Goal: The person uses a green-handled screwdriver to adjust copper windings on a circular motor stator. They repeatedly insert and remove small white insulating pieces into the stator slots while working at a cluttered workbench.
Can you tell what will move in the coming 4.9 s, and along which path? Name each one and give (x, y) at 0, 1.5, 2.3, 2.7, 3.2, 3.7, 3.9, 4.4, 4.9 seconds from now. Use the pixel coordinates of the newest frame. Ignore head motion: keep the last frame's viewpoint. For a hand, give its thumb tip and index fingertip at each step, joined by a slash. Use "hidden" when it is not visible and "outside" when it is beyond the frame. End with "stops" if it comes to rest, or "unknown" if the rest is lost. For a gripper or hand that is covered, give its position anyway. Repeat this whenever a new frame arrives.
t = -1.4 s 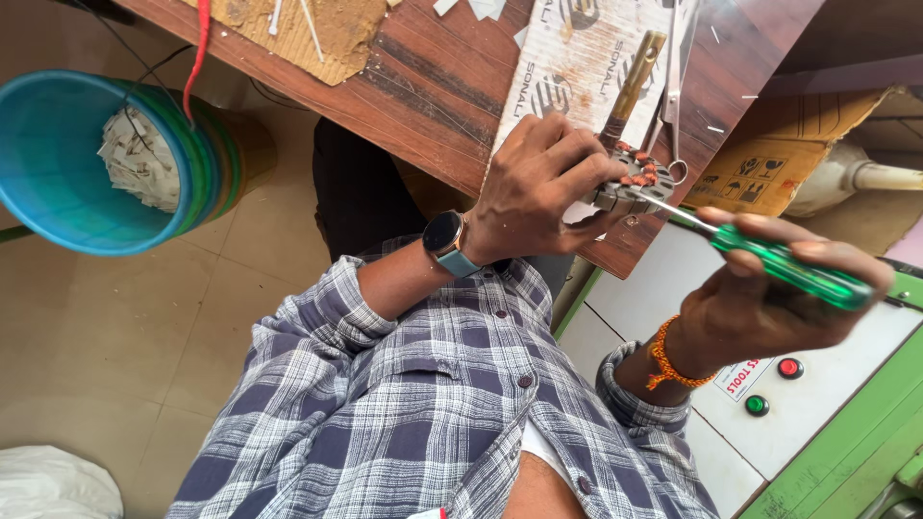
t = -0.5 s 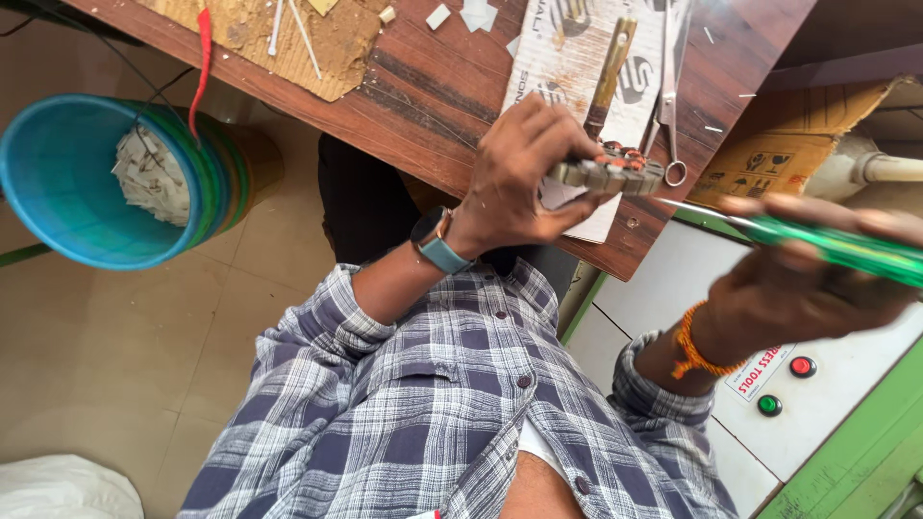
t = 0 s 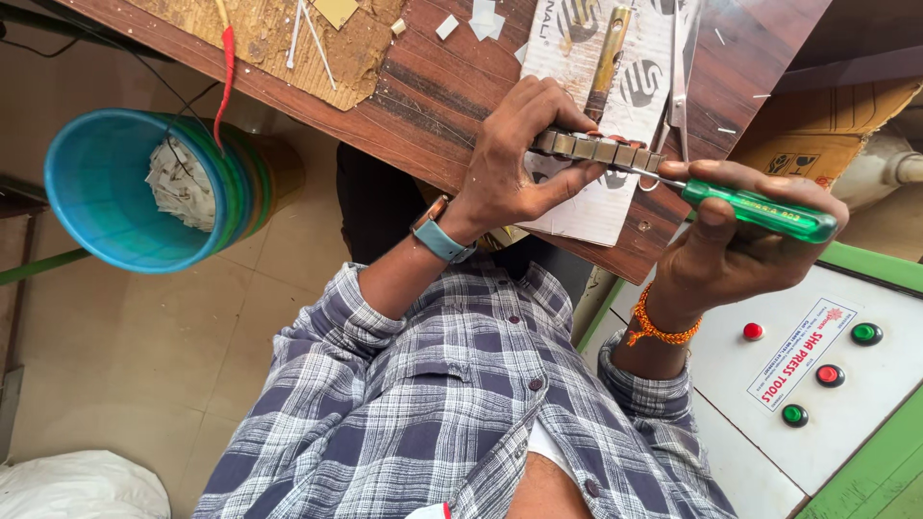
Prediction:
circular motor stator with copper windings and shaft: (597, 150) (595, 126) (606, 118) (581, 119) (581, 80) stops
green-handled screwdriver: (728, 202) (810, 177) (700, 177) (697, 38) outside stops
steel scissors: (678, 104) (678, 104) (678, 104) (678, 104) (652, 110) (687, 107) (655, 114) (677, 127) (770, 131)
left hand: (592, 169)/(580, 135) (585, 139)/(590, 96) (591, 143)/(623, 101) (597, 125)/(622, 73) (474, 64)/(447, 18) (467, 135)/(463, 71) (432, 159)/(417, 101) (382, 163)/(389, 159) (293, 131)/(289, 117)
right hand: (720, 201)/(775, 184) (740, 159)/(775, 142) (650, 167)/(683, 164) (697, 20)/(723, 7) (679, 89)/(677, 85) (659, 166)/(681, 162) (648, 167)/(669, 150) (657, 161)/(701, 97) (703, 153)/(716, 132)

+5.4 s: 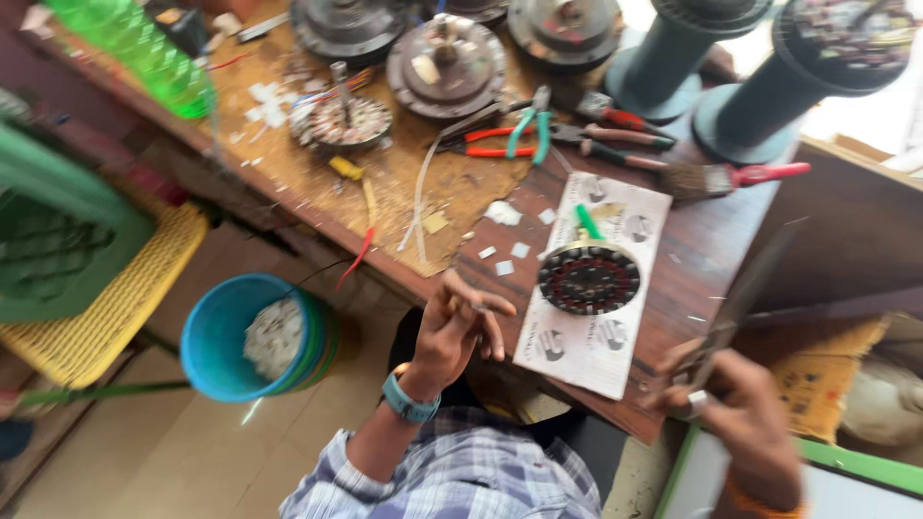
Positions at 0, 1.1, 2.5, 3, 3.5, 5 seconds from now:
steel scissors: (724, 329) (567, 360) (627, 353) (692, 345) (660, 297) (660, 297)
small white insulating piece: hidden (564, 317) (552, 307) (532, 300) (562, 333) (586, 326)
left hand: (466, 308)/(473, 305) (566, 316)/(570, 307) (543, 303)/(544, 297) (526, 305)/(529, 303) (554, 329)/(555, 324) (574, 340)/(571, 323)
right hand: (670, 394)/(665, 371) (539, 436)/(531, 376) (580, 411)/(579, 374) (679, 344)/(706, 342) (595, 354)/(599, 331) (581, 322)/(582, 319)

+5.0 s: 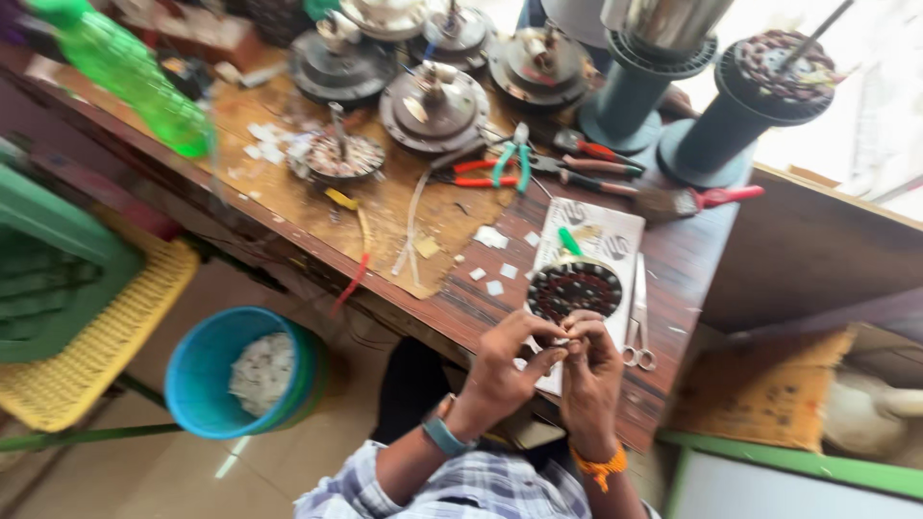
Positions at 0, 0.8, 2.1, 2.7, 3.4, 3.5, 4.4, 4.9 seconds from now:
circular motor stator with copper windings and shaft: (574, 291) (574, 291) (574, 291) (574, 291) (601, 300) (601, 296) (607, 304) (603, 311)
small white insulating piece: (568, 342) hidden hidden hidden (606, 315) (603, 316) (613, 326) (622, 316)
left hand: (556, 353)/(553, 337) (544, 353)/(545, 344) (533, 371)/(525, 361) (542, 391)/(540, 377) (596, 304)/(601, 270) (594, 307)/(600, 269) (597, 310)/(601, 289) (601, 315)/(599, 293)
right hand: (564, 339)/(565, 336) (554, 352)/(556, 343) (544, 376)/(550, 365) (552, 391)/(552, 395) (614, 315)/(617, 313) (611, 317)/(615, 317) (607, 320)/(617, 325) (633, 316)/(635, 315)

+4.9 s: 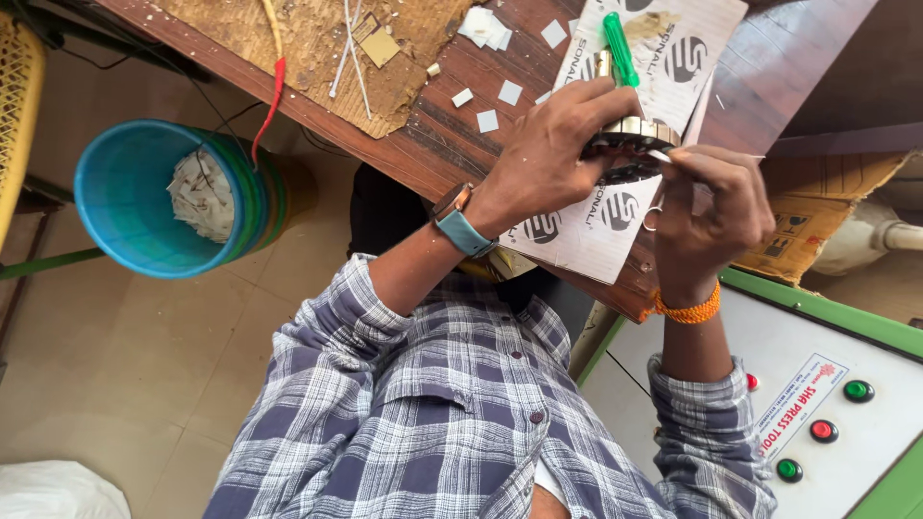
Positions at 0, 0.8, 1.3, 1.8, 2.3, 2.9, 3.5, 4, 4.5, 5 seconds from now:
circular motor stator with copper windings and shaft: (629, 147) (629, 143) (619, 145) (609, 143) (607, 147) (584, 166) (594, 178) (591, 183) (599, 198) (600, 196)
small white insulating piece: (659, 156) (635, 150) hidden hidden hidden hidden hidden hidden hidden hidden
left hand: (625, 151)/(628, 119) (626, 149)/(638, 111) (611, 145)/(636, 114) (610, 148)/(620, 108) (604, 149)/(613, 119) (595, 204)/(597, 135) (601, 203)/(589, 149) (598, 209)/(590, 158) (591, 224)/(599, 171) (597, 221)/(592, 175)
right hand: (675, 153)/(682, 155) (654, 160)/(655, 150) (644, 169)/(639, 162) (619, 167)/(613, 155) (612, 165)/(601, 157) (587, 192)/(620, 146) (593, 195)/(617, 162) (593, 196)/(614, 171) (584, 215)/(628, 165) (594, 205)/(616, 188)

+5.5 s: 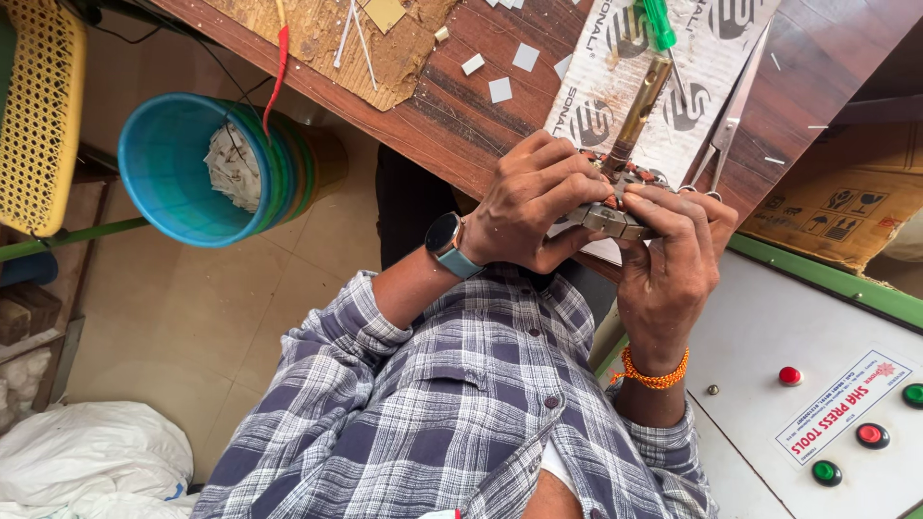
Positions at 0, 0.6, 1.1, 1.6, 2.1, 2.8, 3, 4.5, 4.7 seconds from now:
circular motor stator with copper windings and shaft: (613, 206) (607, 202) (620, 196) (617, 165) (611, 190) (645, 195) (643, 200) (634, 189) (622, 170)
green-handled screwdriver: (662, 35) (662, 35) (662, 35) (662, 35) (662, 35) (834, 268) (780, 287) (796, 266) (763, 260)
left hand: (607, 234)/(606, 192) (598, 229)/(598, 196) (603, 207)/(617, 177) (605, 175)/(615, 146) (590, 212)/(610, 163) (633, 229)/(644, 189) (631, 230)/(652, 191) (616, 216)/(645, 174) (608, 206)/(624, 150)
right hand: (606, 219)/(630, 199) (606, 212)/(628, 202) (607, 201)/(636, 176) (608, 182)/(641, 153) (729, 39)/(719, 27) (824, 269)/(885, 252) (774, 282)/(823, 264) (776, 250)/(817, 234) (768, 262)/(786, 240)

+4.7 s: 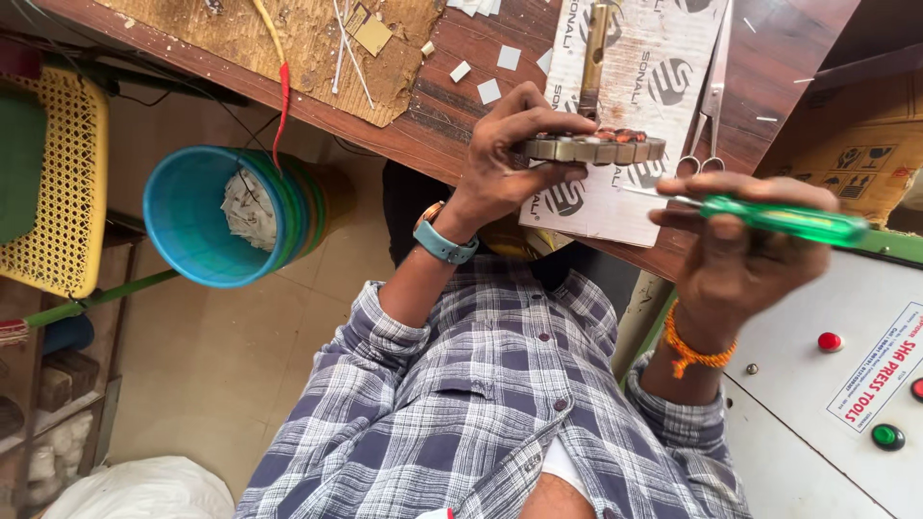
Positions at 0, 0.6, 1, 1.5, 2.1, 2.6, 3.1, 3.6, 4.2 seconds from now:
circular motor stator with copper windings and shaft: (591, 147) (591, 145) (603, 143) (599, 154) (592, 149) (608, 130) (599, 132) (617, 126) (613, 149)
green-handled screwdriver: (747, 213) (689, 182) (678, 225) (701, 56) (714, 170) (747, 139) (698, 132) (634, 209) (601, 7)
left hand: (586, 185)/(589, 128) (594, 173)/(608, 119) (597, 160)/(616, 126) (575, 170)/(584, 140) (586, 165)/(617, 111) (598, 146)/(610, 98) (604, 156)/(632, 93) (612, 137)/(615, 90) (609, 161)/(641, 113)
right hand: (733, 208)/(753, 185) (662, 171)/(688, 147) (641, 204)/(674, 190) (705, 51)/(704, 34) (699, 173)/(730, 143) (726, 130)/(760, 103) (664, 133)/(703, 106) (619, 176)/(649, 169) (690, 113)/(662, 95)

